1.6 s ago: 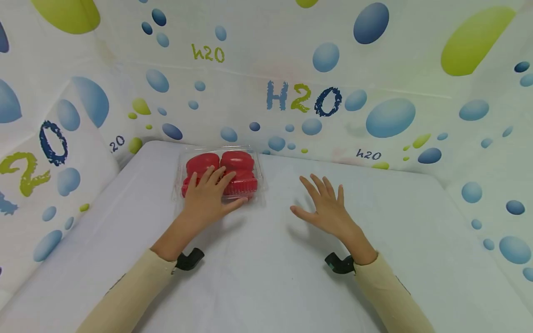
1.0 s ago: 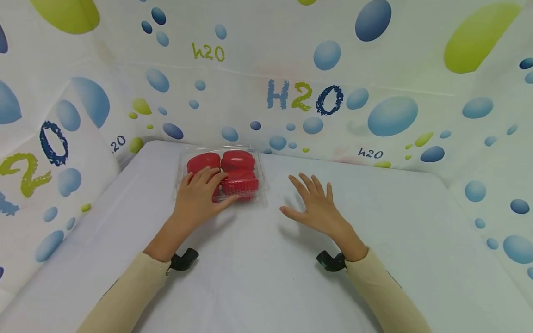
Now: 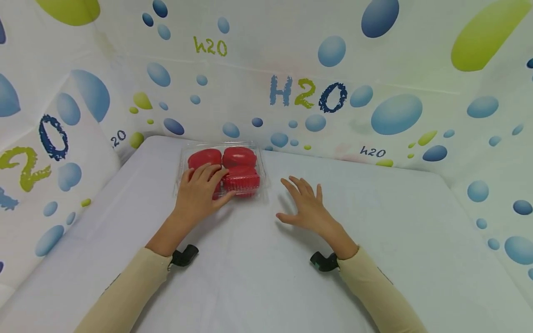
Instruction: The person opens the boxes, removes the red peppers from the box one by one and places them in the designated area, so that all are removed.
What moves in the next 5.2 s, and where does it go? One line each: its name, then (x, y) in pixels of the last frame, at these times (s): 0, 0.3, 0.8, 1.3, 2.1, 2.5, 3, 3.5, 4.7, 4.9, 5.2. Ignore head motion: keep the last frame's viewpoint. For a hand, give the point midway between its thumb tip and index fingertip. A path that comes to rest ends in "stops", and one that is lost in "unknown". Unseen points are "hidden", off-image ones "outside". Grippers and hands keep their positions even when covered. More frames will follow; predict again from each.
left hand: (222, 183) (222, 183) (222, 181) (221, 180) (220, 182) (216, 181) (208, 179) (204, 179) (199, 181) (196, 181) (193, 182)
right hand: (273, 197) (269, 200) (263, 197) (261, 190) stops

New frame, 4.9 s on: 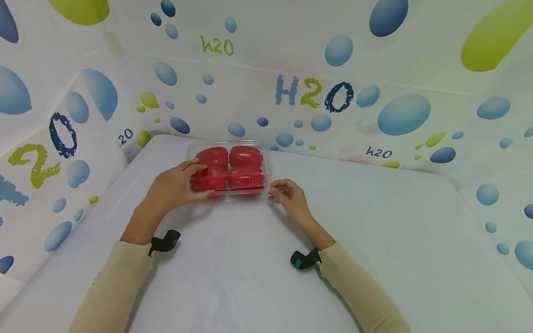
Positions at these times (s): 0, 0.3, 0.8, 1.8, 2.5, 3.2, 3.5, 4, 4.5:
left hand: (201, 180) (199, 181) (197, 181) (193, 183) (190, 182) (186, 179) (184, 179) stops

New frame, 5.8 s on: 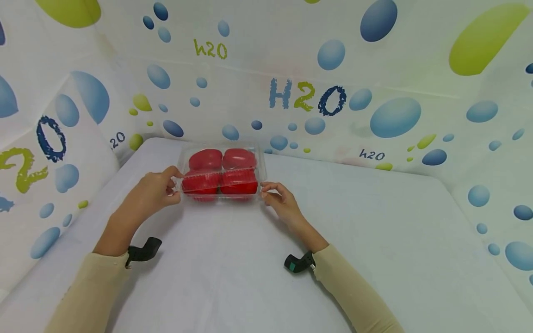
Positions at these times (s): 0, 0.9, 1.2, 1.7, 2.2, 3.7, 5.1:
left hand: (173, 187) (172, 186) (174, 184) (173, 176) (169, 171) (178, 183) (178, 183)
right hand: (257, 193) (257, 193) (257, 193) (256, 193) (256, 193) (257, 192) (262, 184)

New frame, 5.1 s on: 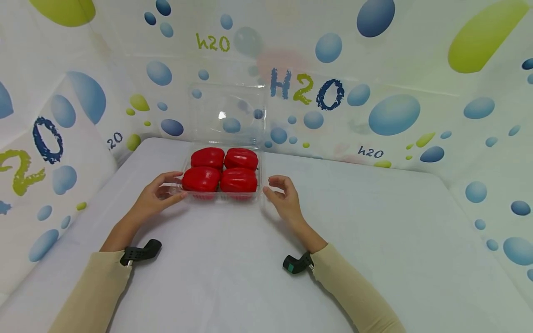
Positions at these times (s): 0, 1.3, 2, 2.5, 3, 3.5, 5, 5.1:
right hand: (261, 183) (254, 179) (243, 178) (237, 177) (232, 179) (230, 179) stops

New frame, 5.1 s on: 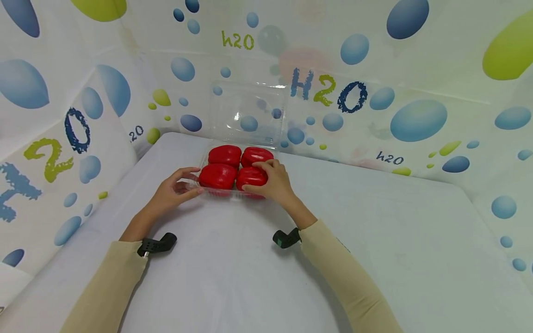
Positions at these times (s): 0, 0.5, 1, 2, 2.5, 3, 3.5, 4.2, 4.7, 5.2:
right hand: (244, 175) (243, 176) (245, 174) (246, 172) (247, 170) (248, 168) (251, 166) (253, 164) (253, 167) (251, 171)

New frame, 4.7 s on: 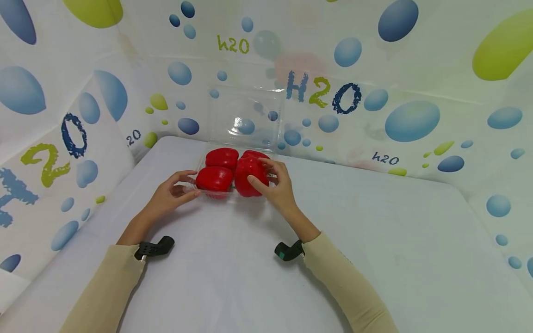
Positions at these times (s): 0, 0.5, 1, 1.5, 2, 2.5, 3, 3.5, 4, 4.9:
red bell pepper: (252, 177) (250, 179) (251, 181) (251, 180) (248, 184) (244, 190) (239, 197) (234, 201) (231, 207) (226, 221)
right hand: (249, 169) (248, 172) (248, 174) (248, 173) (245, 176) (240, 181) (235, 188) (230, 193) (225, 199) (216, 216)

